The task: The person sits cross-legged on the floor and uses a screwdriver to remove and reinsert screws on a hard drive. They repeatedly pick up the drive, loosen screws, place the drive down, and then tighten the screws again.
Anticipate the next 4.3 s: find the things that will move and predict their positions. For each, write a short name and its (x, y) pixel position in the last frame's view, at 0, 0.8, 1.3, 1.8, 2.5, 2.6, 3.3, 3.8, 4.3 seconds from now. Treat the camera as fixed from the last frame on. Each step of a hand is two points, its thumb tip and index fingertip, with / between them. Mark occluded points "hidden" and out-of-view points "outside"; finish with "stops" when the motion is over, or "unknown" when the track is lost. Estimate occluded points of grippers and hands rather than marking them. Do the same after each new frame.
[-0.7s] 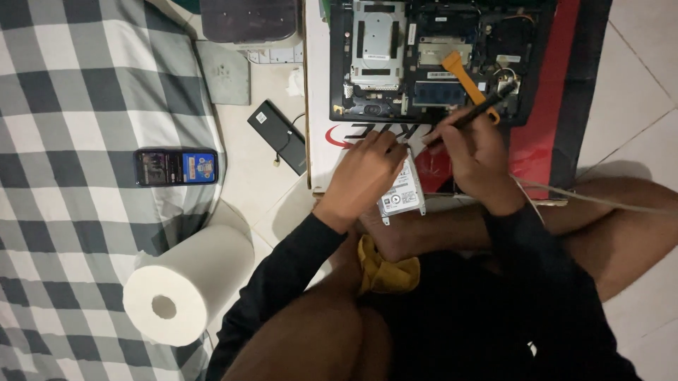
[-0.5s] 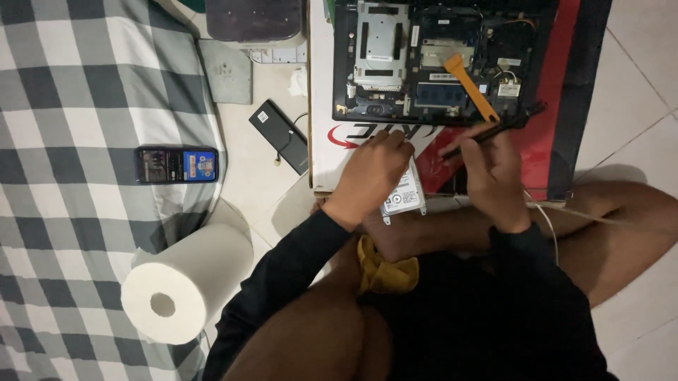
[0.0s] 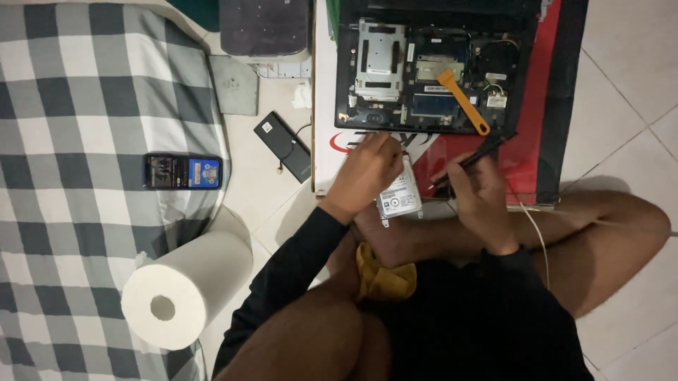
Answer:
black precision screwdriver: (474, 159) (412, 145) (417, 144) (419, 142) (484, 165) (486, 174) (468, 189) (453, 146) (457, 145)
left hand: (401, 156)/(399, 153) (382, 153)/(388, 145) (392, 152)/(398, 147) (390, 146)/(391, 151) (405, 180)/(399, 172) (403, 182)/(399, 177) (402, 180)/(397, 183) (393, 169)/(385, 173) (388, 168)/(375, 170)
right hand: (451, 167)/(450, 171) (415, 147)/(402, 151) (413, 147)/(410, 155) (416, 149)/(410, 152) (459, 164)/(460, 163) (454, 172)/(460, 172) (426, 184)/(442, 183) (420, 156)/(418, 158) (419, 156)/(420, 158)

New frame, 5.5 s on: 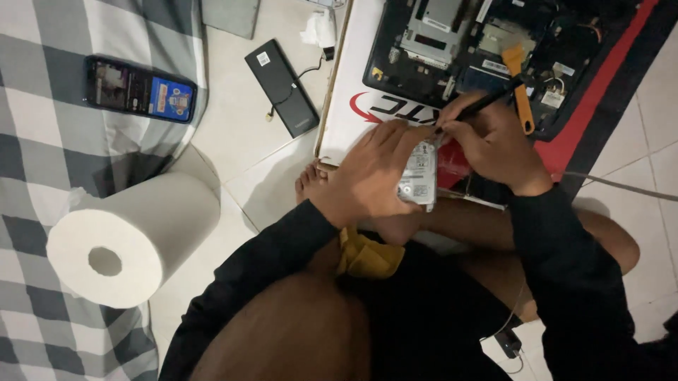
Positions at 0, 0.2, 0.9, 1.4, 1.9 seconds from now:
black precision screwdriver: (480, 104) (479, 103) (471, 121) (458, 134) (463, 140)
silver hard drive with white label: (416, 171) (407, 170) (403, 167) stops
left hand: (438, 208)/(430, 126) (409, 209)/(427, 125) (411, 207)/(419, 123) (406, 205)/(417, 123) (397, 203)/(418, 123)
right hand: (447, 120)/(447, 118) (448, 123)/(446, 122) (448, 137)/(444, 139) (443, 143)/(436, 142) (444, 146)/(439, 146)

